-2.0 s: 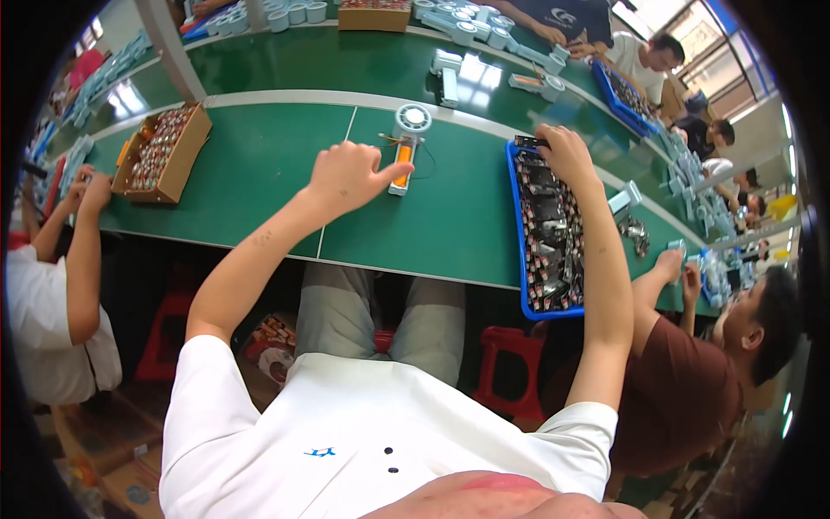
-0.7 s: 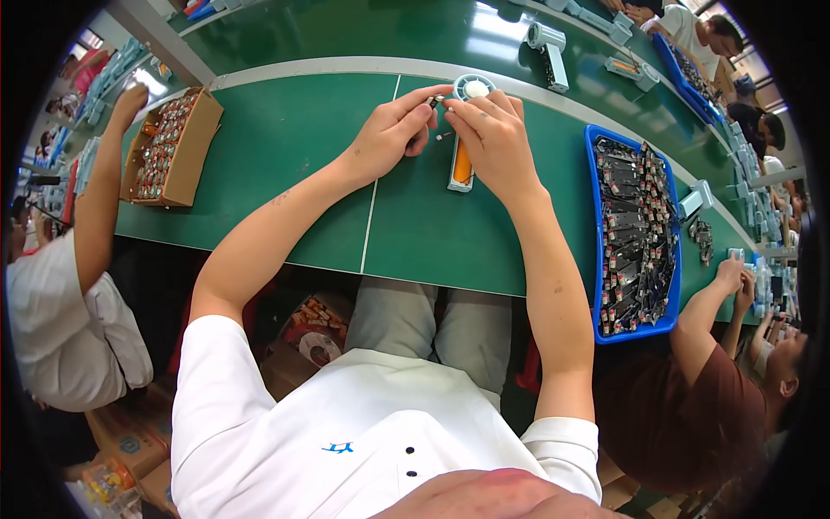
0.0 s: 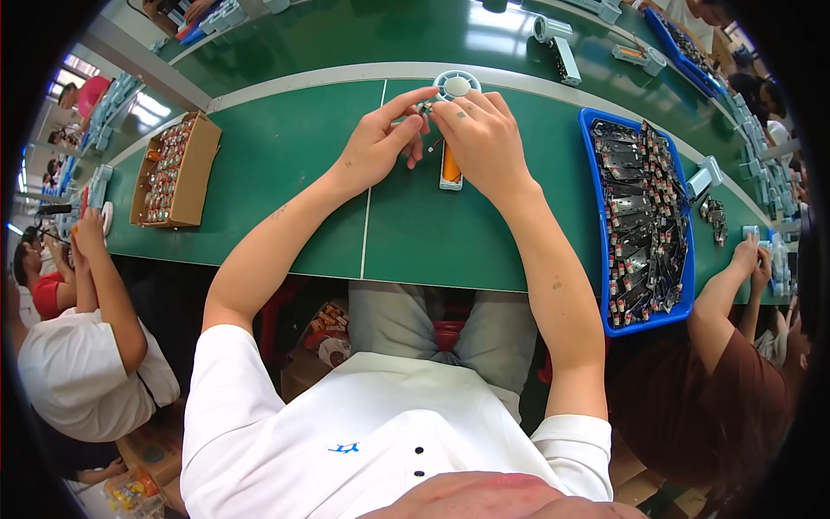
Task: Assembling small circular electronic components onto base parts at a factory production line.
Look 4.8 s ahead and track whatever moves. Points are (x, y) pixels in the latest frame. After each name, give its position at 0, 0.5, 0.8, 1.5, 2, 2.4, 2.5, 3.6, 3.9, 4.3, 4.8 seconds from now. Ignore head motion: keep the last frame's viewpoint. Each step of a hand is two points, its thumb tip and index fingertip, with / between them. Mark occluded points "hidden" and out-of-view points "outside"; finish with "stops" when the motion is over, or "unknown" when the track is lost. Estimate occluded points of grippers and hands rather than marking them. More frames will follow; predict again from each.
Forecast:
light blue handheld fan with orange battery: (451, 140) (451, 140) (451, 140) (451, 140) (451, 140) (451, 140) (451, 140) (448, 144) (447, 141) (417, 139) (395, 147)
narrow black circuit board: (421, 109) (421, 111) (422, 112) (429, 122) (433, 124) (431, 122) (434, 126) (477, 86) (508, 102) (480, 133) (456, 122)
left hand: (420, 117)/(437, 94) (423, 124)/(440, 100) (418, 125)/(438, 105) (418, 129)/(442, 117) (420, 135)/(440, 117) (418, 129)/(435, 101) (421, 131)/(437, 104) (439, 136)/(461, 118) (439, 118)/(452, 110) (436, 108)/(444, 107) (431, 130)/(434, 127)
right hand: (438, 108)/(441, 109) (442, 107)/(447, 115) (442, 113)/(449, 123) (435, 122)/(457, 130) (437, 125)/(453, 127) (433, 124)/(444, 122) (434, 124)/(443, 121) (467, 101)/(464, 85) (475, 105)/(464, 85) (455, 124)/(449, 92) (443, 138)/(444, 111)

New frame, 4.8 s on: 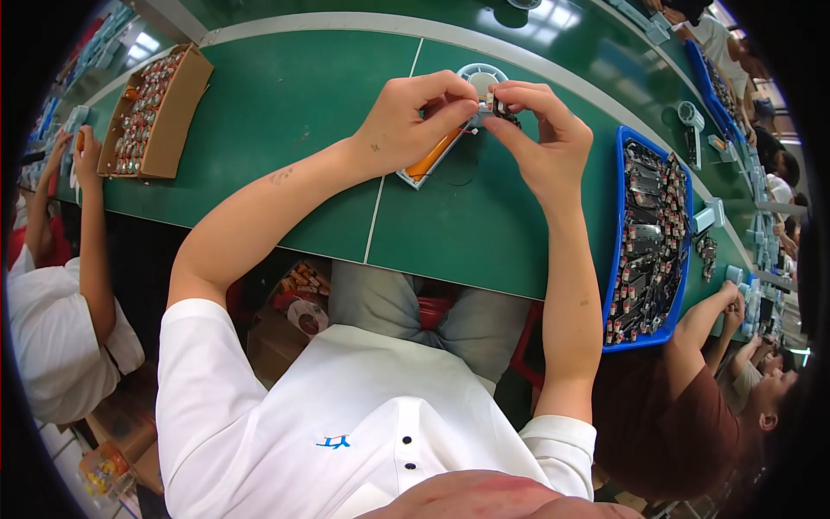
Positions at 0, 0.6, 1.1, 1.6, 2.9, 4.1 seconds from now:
narrow black circuit board: (503, 112) (505, 118) (501, 121) (489, 116) (501, 115) (492, 157)
right hand: (483, 125)/(494, 97) (481, 127)/(490, 103) (481, 130)/(487, 107) (476, 136)/(483, 104) (478, 117)/(482, 104) (478, 139)/(487, 118)

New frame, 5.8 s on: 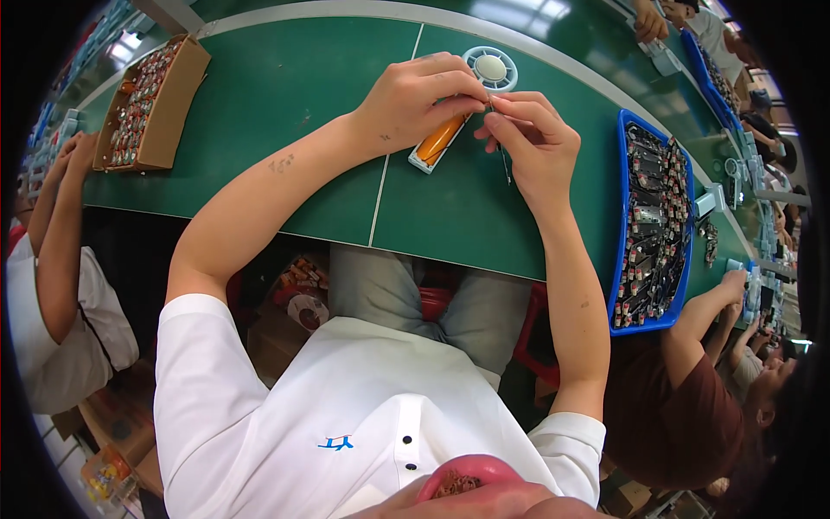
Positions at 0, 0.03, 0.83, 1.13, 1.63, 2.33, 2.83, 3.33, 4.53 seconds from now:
left hand: (479, 106)/(480, 101) (478, 106)/(480, 102) (473, 108)/(473, 103) (474, 107)/(473, 103) (477, 105)/(475, 99) (459, 110)/(463, 100) (462, 101)/(465, 95) (460, 103)/(462, 99) (432, 110)/(455, 111)

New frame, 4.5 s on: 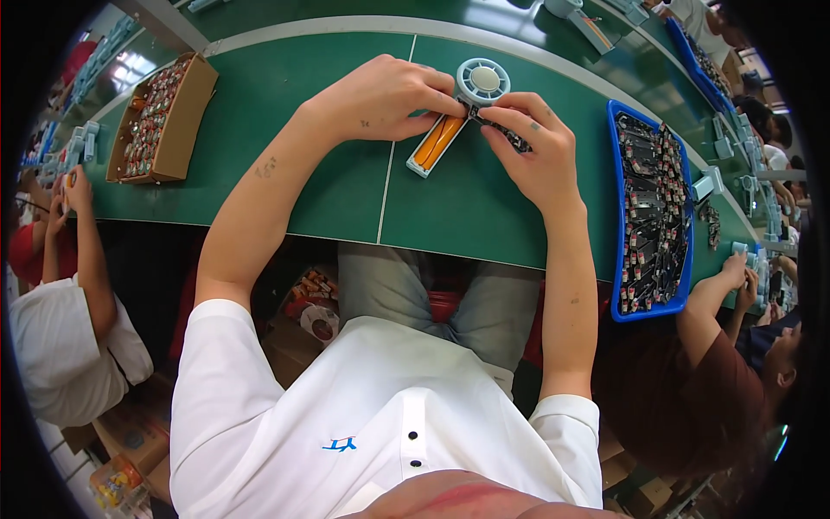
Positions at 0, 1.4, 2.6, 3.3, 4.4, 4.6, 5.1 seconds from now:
light blue handheld fan with orange battery: (455, 119) (462, 97) (582, 16) stops
narrow black circuit board: (506, 132) (486, 128) (553, 12) stops
light blue handheld fan with orange battery: hidden hidden (588, 31) (518, 102) (519, 109) stops
narrow black circuit board: hidden hidden hidden hidden (636, 127) (641, 87) (439, 70)
left hand: (430, 112)/(452, 112) (463, 125)/(491, 74) (440, 73)/(448, 65) (438, 67)/(423, 75) (446, 80)/(438, 85) (452, 71)/(459, 61) (454, 82)/(479, 53)
right hand: (492, 130)/(486, 113) (477, 129)/(484, 114) (565, 2)/(573, 4) (500, 142)/(497, 115) (643, 127)/(640, 122) (647, 81)/(648, 74) (519, 80)/(519, 68)

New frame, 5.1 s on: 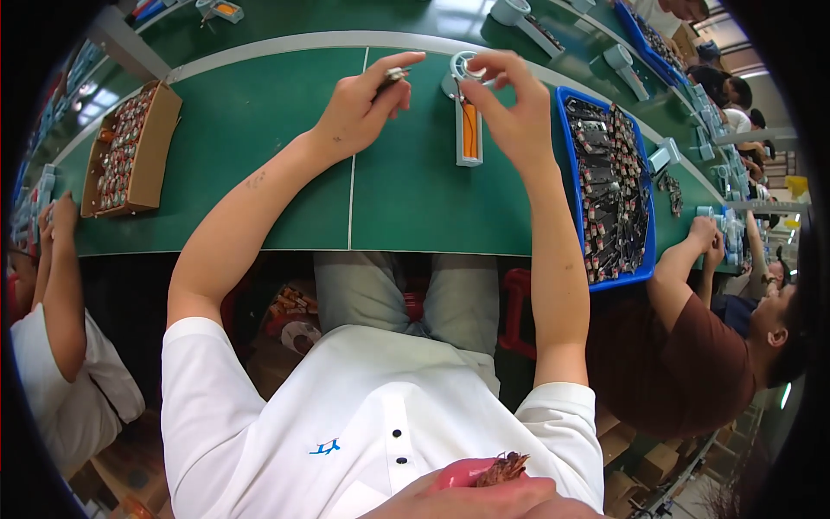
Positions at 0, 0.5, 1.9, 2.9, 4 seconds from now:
light blue handheld fan with orange battery: (467, 110) (470, 110) (466, 114) (464, 126) (470, 133)
narrow black circuit board: (390, 80) (397, 90) (390, 100) (424, 99) (434, 109)
left hand: (405, 90)/(426, 60) (401, 97)/(429, 82) (406, 110)/(422, 98) (429, 116)/(450, 90) (417, 119)/(436, 99)
right hand: (466, 82)/(465, 70) (463, 101)/(458, 88) (464, 113)/(459, 106) (448, 104)/(448, 100) (443, 114)/(445, 112)

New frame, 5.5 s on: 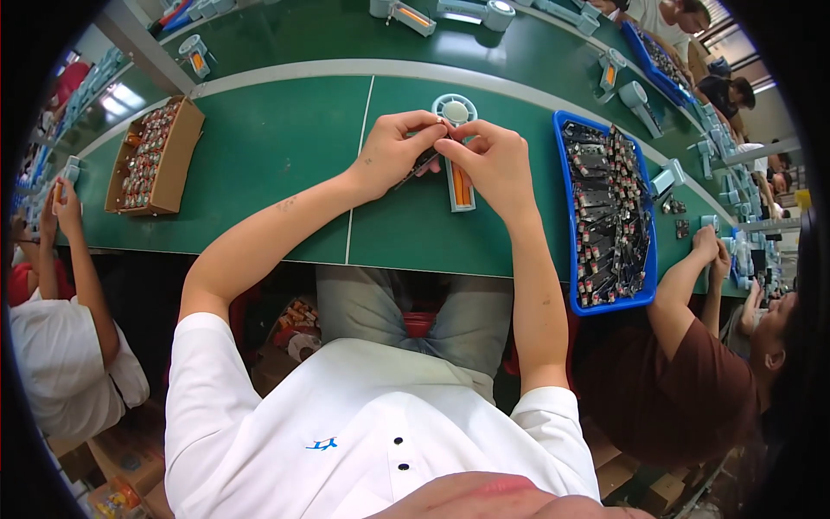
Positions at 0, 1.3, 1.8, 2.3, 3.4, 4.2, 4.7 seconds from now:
light blue handheld fan with orange battery: (458, 156) (439, 178) (439, 178) (439, 178) (446, 180) (434, 177) (436, 174)
narrow black circuit board: (421, 161) (478, 194) (474, 196) (475, 194) (495, 190) (465, 189) (460, 210)
left hand: (445, 134)/(457, 134) (450, 183)/(455, 179) (452, 191)/(455, 187) (455, 191)/(458, 187) (434, 167)/(427, 161) (442, 180)/(449, 175) (443, 176)/(443, 174)
right hand: (453, 149)/(454, 141) (461, 205)/(472, 186) (460, 209)/(469, 192) (464, 210)/(469, 192) (480, 194)/(493, 179) (457, 201)/(464, 177) (451, 206)/(458, 180)

